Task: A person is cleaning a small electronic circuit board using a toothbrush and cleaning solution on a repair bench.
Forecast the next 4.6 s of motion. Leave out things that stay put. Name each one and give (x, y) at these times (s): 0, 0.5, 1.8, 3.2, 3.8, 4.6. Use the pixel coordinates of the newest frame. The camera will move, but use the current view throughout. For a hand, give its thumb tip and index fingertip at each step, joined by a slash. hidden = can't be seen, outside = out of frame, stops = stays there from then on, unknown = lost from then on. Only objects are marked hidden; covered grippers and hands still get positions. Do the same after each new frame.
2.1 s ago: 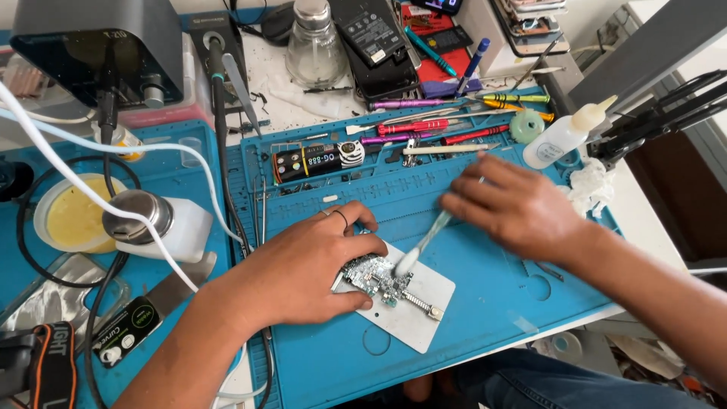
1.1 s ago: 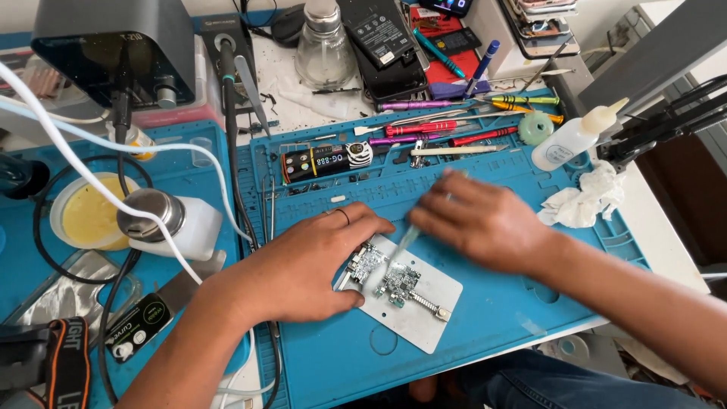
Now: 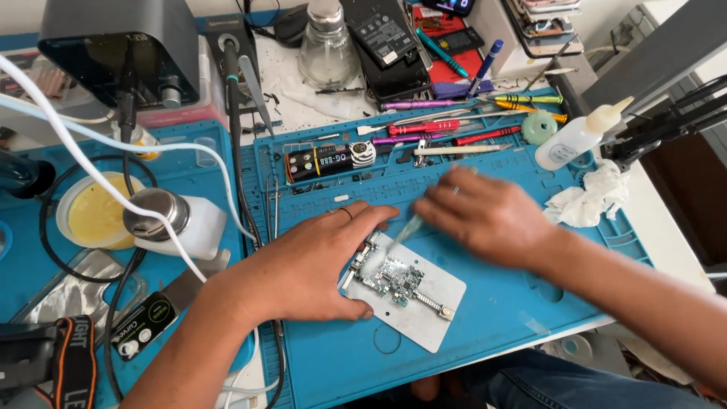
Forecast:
pale green toothbrush with white head: (406, 233) (401, 250) (441, 241) (446, 232) (442, 243) (449, 228)
left hand: (370, 319)/(397, 210) (375, 317)/(394, 204) (376, 301)/(389, 257) (383, 305)/(388, 259) stops
right hand: (427, 210)/(418, 203) (426, 227)/(414, 217) (466, 219)/(454, 212) (470, 212)/(460, 203) (466, 224)/(454, 218) (485, 204)/(464, 199)

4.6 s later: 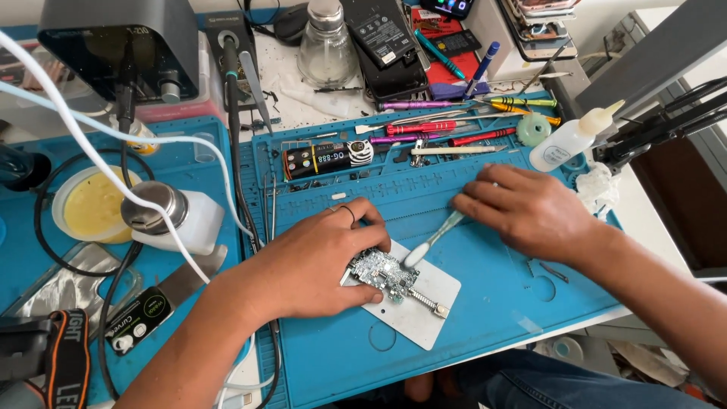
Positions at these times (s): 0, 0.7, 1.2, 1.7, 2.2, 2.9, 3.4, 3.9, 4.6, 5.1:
pale green toothbrush with white head: (444, 227) (425, 261) (417, 232) (420, 211) (404, 236) (412, 217) (439, 233) (416, 288) (415, 289) (429, 283)
left hand: (379, 302)/(386, 256) (367, 306)/(386, 252) (366, 308)/(382, 259) (372, 319)/(393, 225) (369, 324)/(389, 226) (373, 323)/(392, 223) (368, 302)/(390, 207) (371, 298)/(406, 210) (372, 295)/(401, 204) (376, 297)/(407, 218)
right hand: (479, 203)/(458, 198) (448, 244)/(434, 231) (442, 213)/(427, 204) (445, 191)/(433, 182) (429, 208)/(417, 202) (440, 195)/(426, 191) (479, 251)/(460, 226) (465, 321)/(429, 282) (461, 315)/(423, 281) (477, 308)/(437, 276)

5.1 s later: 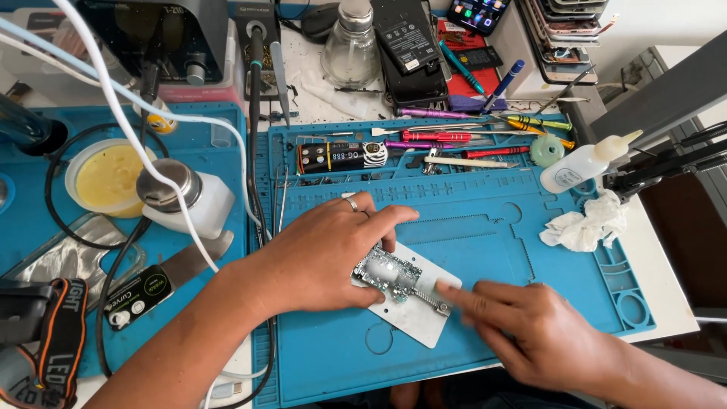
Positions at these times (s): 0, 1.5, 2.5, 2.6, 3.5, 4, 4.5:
pale green toothbrush with white head: (429, 292) (445, 288) (449, 307) (455, 277) (439, 270) (430, 262) (431, 266)
left hand: (376, 301)/(414, 225) (396, 315)/(429, 227) (401, 314)/(429, 228) (396, 312)/(428, 227) (374, 311)/(418, 231) (370, 300)/(414, 224) (372, 298)/(415, 227)
right hand: (475, 322)/(438, 285) (493, 318)/(457, 283) (499, 333)/(461, 300) (501, 312)/(469, 278) (486, 307)/(454, 269) (473, 297)/(444, 260) (474, 302)/(444, 265)

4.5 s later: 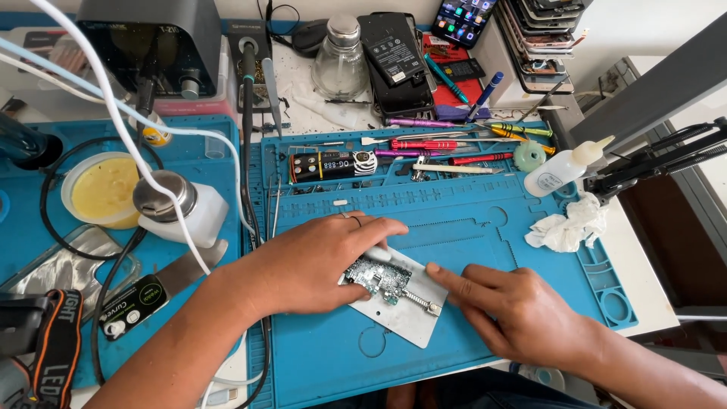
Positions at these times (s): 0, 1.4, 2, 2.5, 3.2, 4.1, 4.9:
pale green toothbrush with white head: (420, 269) (420, 284) (420, 264) (423, 267) (422, 265) (425, 269) (418, 285)
left hand: (363, 302)/(404, 231) (371, 303)/(405, 236) (373, 305)/(403, 235) (377, 306)/(404, 234) (378, 307)/(404, 234) (359, 300)/(390, 226) (361, 299)/(392, 229)
right hand: (463, 303)/(432, 267) (459, 313)/(426, 279) (463, 298)/(432, 264) (462, 303)/(431, 265) (461, 304)/(432, 265) (461, 305)/(431, 268) (457, 311)/(423, 279)

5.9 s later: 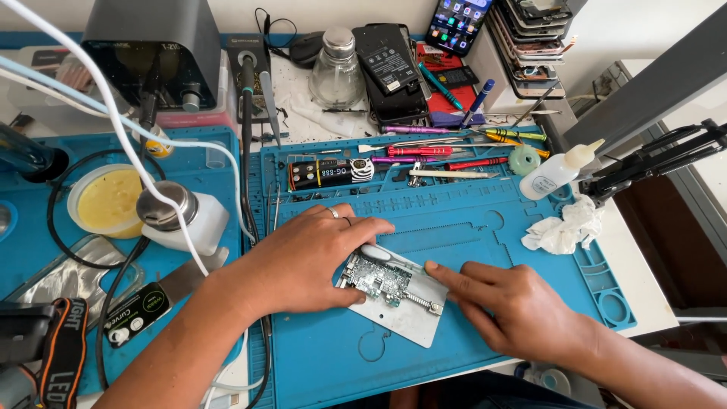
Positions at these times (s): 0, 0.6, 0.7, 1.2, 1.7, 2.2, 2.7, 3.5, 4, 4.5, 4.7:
pale green toothbrush with white head: (418, 267) (413, 286) (417, 272) (444, 279) (498, 248) (428, 230) (394, 243) (399, 219) (398, 224) (401, 241) (395, 261)
left hand: (361, 304)/(392, 231) (362, 306)/(393, 235) (364, 307)/(396, 234) (361, 306)/(395, 233) (362, 305)/(392, 232) (362, 311)/(391, 224) (355, 303)/(389, 229) (371, 222)/(368, 186) (375, 229)/(377, 200) (385, 244)/(388, 214) (384, 242)/(388, 214)
right hand: (458, 300)/(431, 265) (456, 314)/(421, 281) (457, 304)/(425, 271) (484, 309)/(458, 271) (541, 286)/(509, 228) (454, 228)/(446, 221) (413, 226)/(405, 224) (421, 198)/(411, 193) (425, 212)/(401, 203) (421, 225)/(403, 223) (412, 233)/(408, 234)

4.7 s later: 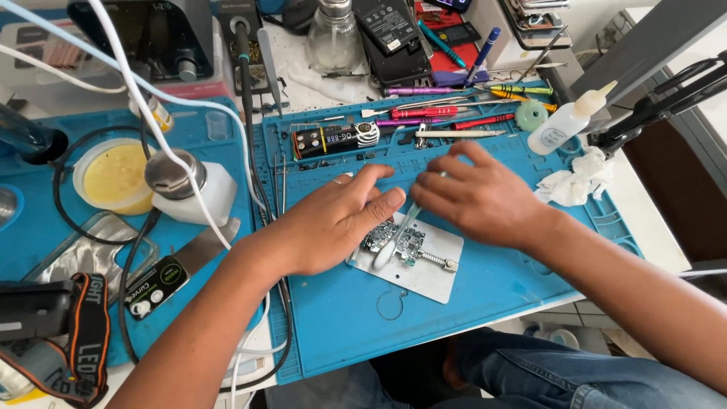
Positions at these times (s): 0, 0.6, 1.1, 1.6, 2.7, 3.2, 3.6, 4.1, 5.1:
pale green toothbrush with white head: (407, 222) (424, 220) (436, 218) (447, 196) (429, 198) (433, 184) (411, 209) (402, 216) (411, 194)
left hand: (399, 195)/(398, 174) (408, 203)/(407, 185) (411, 205)/(415, 186) (409, 203)/(415, 189) (408, 200)/(414, 181) (409, 199)/(414, 179) (409, 201)/(410, 173) (407, 193)/(400, 150) (397, 176)/(399, 170)
right hand: (423, 192)/(419, 194) (437, 193)/(433, 193) (444, 190)/(437, 195) (471, 170)/(452, 173) (440, 173)/(432, 171) (447, 163)/(441, 161) (417, 182)/(417, 183) (413, 185)/(419, 186) (431, 166)/(423, 171)

